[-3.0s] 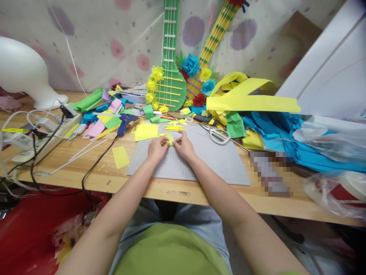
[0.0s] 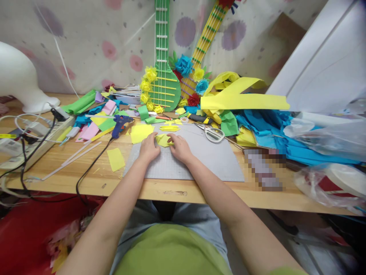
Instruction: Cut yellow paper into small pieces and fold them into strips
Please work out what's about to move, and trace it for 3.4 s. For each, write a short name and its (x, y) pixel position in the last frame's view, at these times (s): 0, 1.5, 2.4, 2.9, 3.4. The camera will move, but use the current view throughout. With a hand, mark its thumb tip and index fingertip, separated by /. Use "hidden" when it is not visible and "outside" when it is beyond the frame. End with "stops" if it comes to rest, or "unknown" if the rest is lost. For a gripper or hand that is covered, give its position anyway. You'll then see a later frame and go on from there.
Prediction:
small yellow paper piece: (163, 141) (169, 141) stops
left hand: (156, 146)/(158, 133) (164, 145)/(164, 140) (164, 144)/(163, 139) (165, 144)/(166, 143) (168, 144)/(168, 143)
right hand: (173, 146)/(167, 136) (175, 144)/(175, 136) stops

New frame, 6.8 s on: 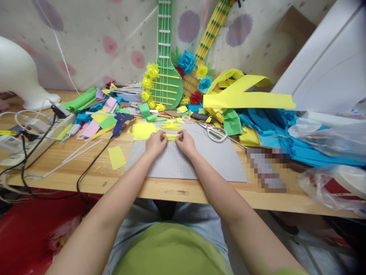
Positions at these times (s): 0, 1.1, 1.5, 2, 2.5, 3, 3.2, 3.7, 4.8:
left hand: (166, 138)/(166, 133) (166, 138)/(168, 139) (166, 139)/(168, 139) (169, 138)/(168, 139) (162, 137)/(166, 135) (170, 138)/(170, 136) (169, 138)/(171, 138) (166, 141)/(169, 140) (178, 142)/(176, 143)

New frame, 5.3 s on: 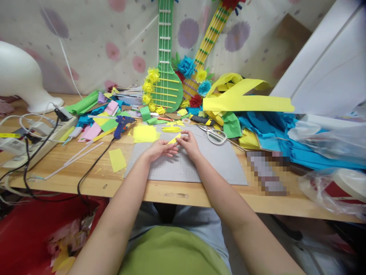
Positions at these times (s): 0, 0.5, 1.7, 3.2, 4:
left hand: (176, 145)/(177, 147) (177, 142)/(177, 145) (178, 145)/(175, 147) (171, 137)/(166, 146) (179, 142)/(177, 145)
right hand: (176, 138)/(181, 134) (176, 138)/(182, 134) (187, 129)/(191, 130) (184, 134)/(191, 132) (178, 135)/(184, 132)

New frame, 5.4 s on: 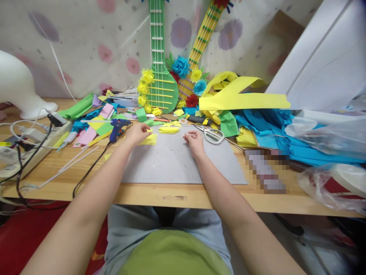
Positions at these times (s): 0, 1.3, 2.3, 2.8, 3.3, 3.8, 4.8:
small yellow paper piece: (149, 134) (174, 144) (175, 146) (171, 146) stops
left hand: (151, 133)/(149, 131) (173, 149)/(172, 139) (168, 148)/(169, 139) (162, 145)/(158, 132) (161, 144)/(157, 131) (161, 144)/(160, 135) (169, 146)/(165, 144)
right hand: (185, 133)/(190, 133) (180, 148)/(176, 140) (186, 151)/(190, 141) (179, 145)/(180, 137) (180, 144)/(180, 136) (181, 144)/(180, 137) (177, 144)/(179, 137)

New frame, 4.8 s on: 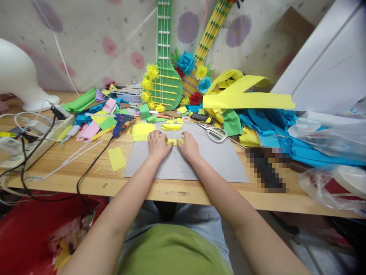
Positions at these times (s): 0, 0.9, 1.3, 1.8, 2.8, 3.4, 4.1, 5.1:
left hand: (171, 143)/(167, 141) (173, 144)/(167, 140) (166, 144)/(165, 137) (167, 143)/(165, 141) (164, 145)/(170, 138) (168, 145)/(168, 137) stops
right hand: (179, 141)/(182, 134) (180, 143)/(177, 136) (179, 143)/(174, 138) (178, 144)/(175, 138) (180, 143)/(176, 142) (179, 146)/(173, 147) (179, 146)/(176, 146) (176, 144)/(178, 145)

